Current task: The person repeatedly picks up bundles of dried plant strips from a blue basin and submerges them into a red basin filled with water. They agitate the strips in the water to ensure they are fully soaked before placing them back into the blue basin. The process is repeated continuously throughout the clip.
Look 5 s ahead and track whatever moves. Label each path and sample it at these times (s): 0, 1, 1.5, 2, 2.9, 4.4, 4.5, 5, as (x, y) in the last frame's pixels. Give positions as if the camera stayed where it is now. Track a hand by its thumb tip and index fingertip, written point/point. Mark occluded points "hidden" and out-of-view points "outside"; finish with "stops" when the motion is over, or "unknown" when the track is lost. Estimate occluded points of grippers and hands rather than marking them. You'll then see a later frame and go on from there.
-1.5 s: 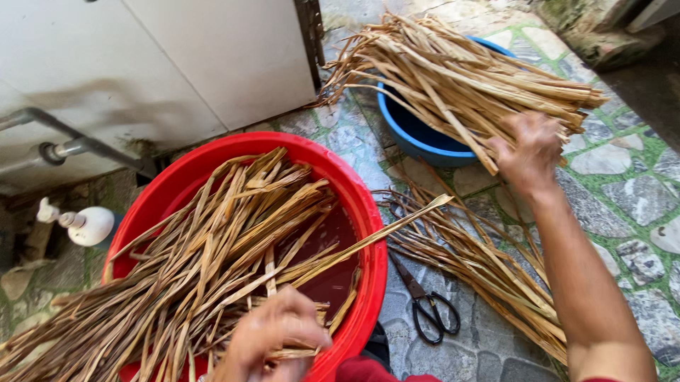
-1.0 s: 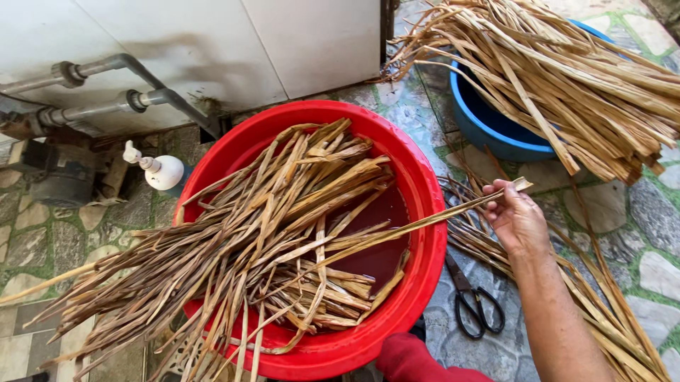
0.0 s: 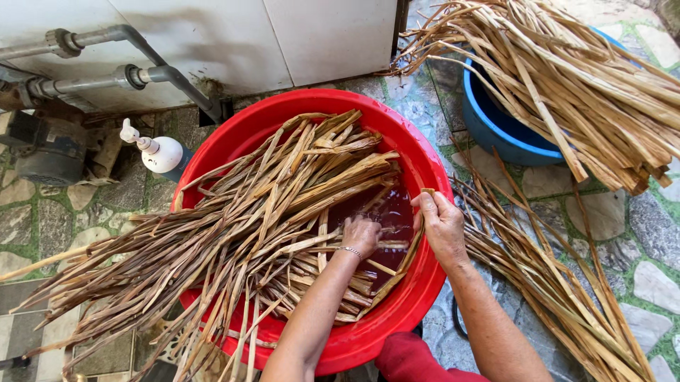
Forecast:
bunch of dried plant strips: (406, 255) (426, 206) (413, 223) (406, 251) (404, 224) (411, 214) (406, 219) (378, 258)
left hand: (381, 235)/(379, 236) (411, 224)/(409, 230) (347, 272)/(342, 284) (369, 217)/(362, 206) (393, 193)/(396, 192) (339, 299)/(328, 307) (315, 315)/(305, 322) (234, 303)/(236, 302)
right hand: (423, 195)/(414, 203) (482, 132)/(470, 137) (557, 133)/(552, 132) (421, 183)/(424, 187) (405, 180)/(387, 181) (545, 111)/(543, 108) (581, 119)/(576, 113) (519, 140)/(515, 152)

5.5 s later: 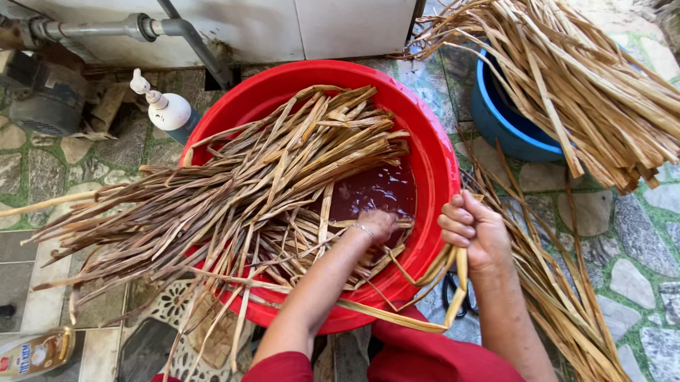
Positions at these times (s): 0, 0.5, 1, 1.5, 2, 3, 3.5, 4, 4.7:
bunch of dried plant strips: (441, 292) (423, 256) (414, 237) (411, 183) (425, 202) (418, 201) (408, 238) (407, 240) (401, 221)
left hand: (392, 227)/(387, 225) (400, 184)/(401, 177) (421, 164)/(418, 168) (404, 186)/(399, 192) (397, 237)/(389, 239) (300, 243)/(306, 247) (344, 176)/(343, 168) (365, 215)/(365, 211) (394, 165)/(393, 164)
right hand: (469, 192)/(464, 206) (428, 179)/(420, 172) (427, 152)/(417, 151) (434, 126)/(428, 127) (516, 116)/(518, 111) (553, 128)/(543, 127) (397, 161)/(401, 158) (389, 171)/(387, 166) (404, 154)/(393, 152)

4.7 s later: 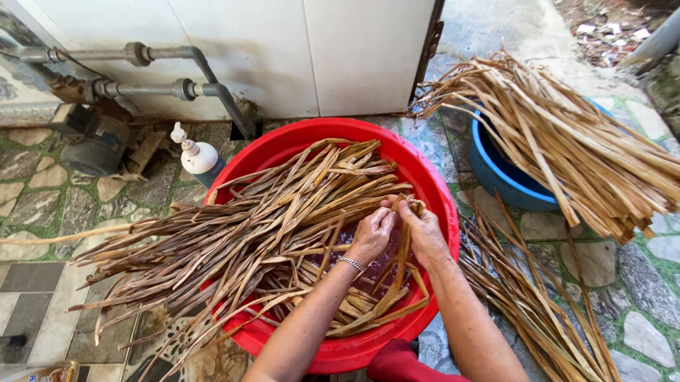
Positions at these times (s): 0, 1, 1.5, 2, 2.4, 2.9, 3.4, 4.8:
bunch of dried plant strips: (402, 265) (437, 228) (484, 212) (407, 241) (424, 229) (505, 178) (563, 214) (554, 341)
left hand: (394, 213)/(394, 213) (412, 252)/(409, 254) (344, 279)/(338, 290) (372, 313)/(372, 278) (398, 263)/(377, 235) (437, 232)/(426, 231) (373, 252)/(368, 254) (387, 248)/(392, 239)
right hand: (403, 204)/(393, 201) (547, 128)/(538, 129) (662, 134)/(651, 134) (426, 190)/(426, 190) (472, 157)/(467, 156) (669, 72)/(648, 77) outside outside

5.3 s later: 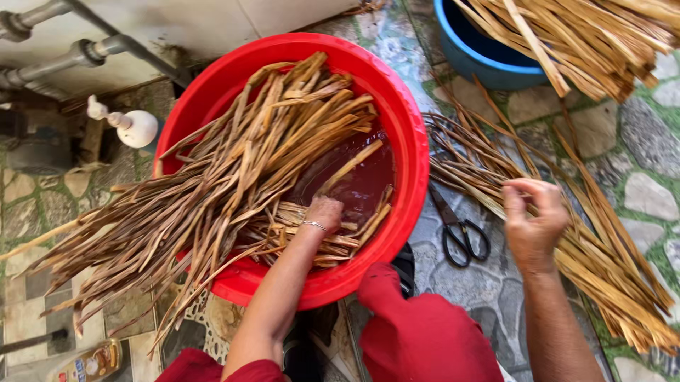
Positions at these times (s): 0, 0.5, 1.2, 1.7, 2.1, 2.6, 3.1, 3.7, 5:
bunch of dried plant strips: (345, 170) (362, 177) (400, 149) (405, 168) (377, 177) (373, 214) (376, 214) (362, 194) (391, 159)
left hand: (339, 213)/(340, 211) (365, 173)/(371, 178) (383, 168)/(379, 177) (364, 209)/(358, 213) (308, 243)/(300, 251) (333, 183)/(327, 172) (333, 203)/(326, 205) (320, 164)/(326, 171) (370, 196)/(366, 201)
right hand: (508, 187)/(511, 186) (372, 169)/(359, 158) (434, 85)/(427, 88) (487, 69)/(479, 70) (473, 70)/(469, 66) (358, 159)/(356, 151) (360, 152)/(362, 148) (357, 125)/(342, 124) (461, 51)/(452, 54)

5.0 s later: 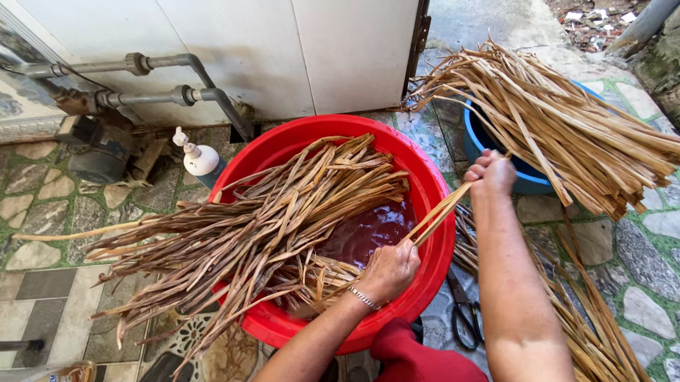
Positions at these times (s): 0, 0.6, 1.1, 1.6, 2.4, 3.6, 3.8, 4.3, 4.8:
bunch of dried plant strips: (430, 223) (418, 242) (401, 285) (408, 268) (396, 251) (420, 240) (421, 238) (399, 256) (400, 259)
left hand: (415, 249)/(409, 253) (360, 295)/(349, 297) (344, 223)/(344, 218) (357, 229)/(357, 231) (384, 214)/(387, 222) (393, 276)/(385, 282) (358, 291)/(349, 303) (350, 209)/(341, 200) (371, 244)/(367, 249)
right hand: (495, 150)/(488, 151) (506, 162)/(499, 162) (379, 246)/(373, 239) (378, 210)/(384, 207) (394, 194)/(386, 191) (506, 172)/(502, 170) (529, 177)/(528, 169) (400, 187)/(402, 186) (402, 198)/(400, 199)

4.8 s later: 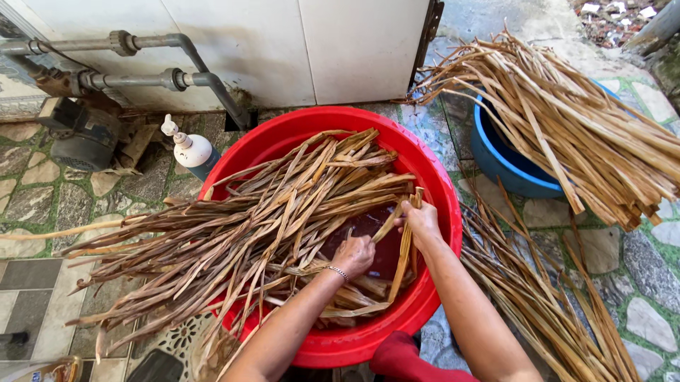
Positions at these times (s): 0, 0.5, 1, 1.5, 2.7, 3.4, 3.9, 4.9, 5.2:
bunch of dried plant strips: (401, 265) (404, 268) (393, 257) (397, 269) (430, 225) (390, 245) (393, 249) (433, 220) (429, 233)
left hand: (371, 248)/(366, 253) (357, 233)/(355, 240) (389, 213)/(385, 213) (403, 219)/(392, 222) (371, 311)/(362, 314) (349, 227)/(351, 216) (361, 218)/(359, 223) (425, 232)/(416, 235) (408, 276)/(399, 278)
right hand: (405, 201)/(403, 201) (416, 198)/(418, 199) (397, 198)/(390, 192) (410, 189)/(403, 192) (553, 163)/(547, 161) (397, 197)/(402, 191) (404, 198)/(404, 201) (460, 174)/(462, 173) (521, 164)/(517, 164)

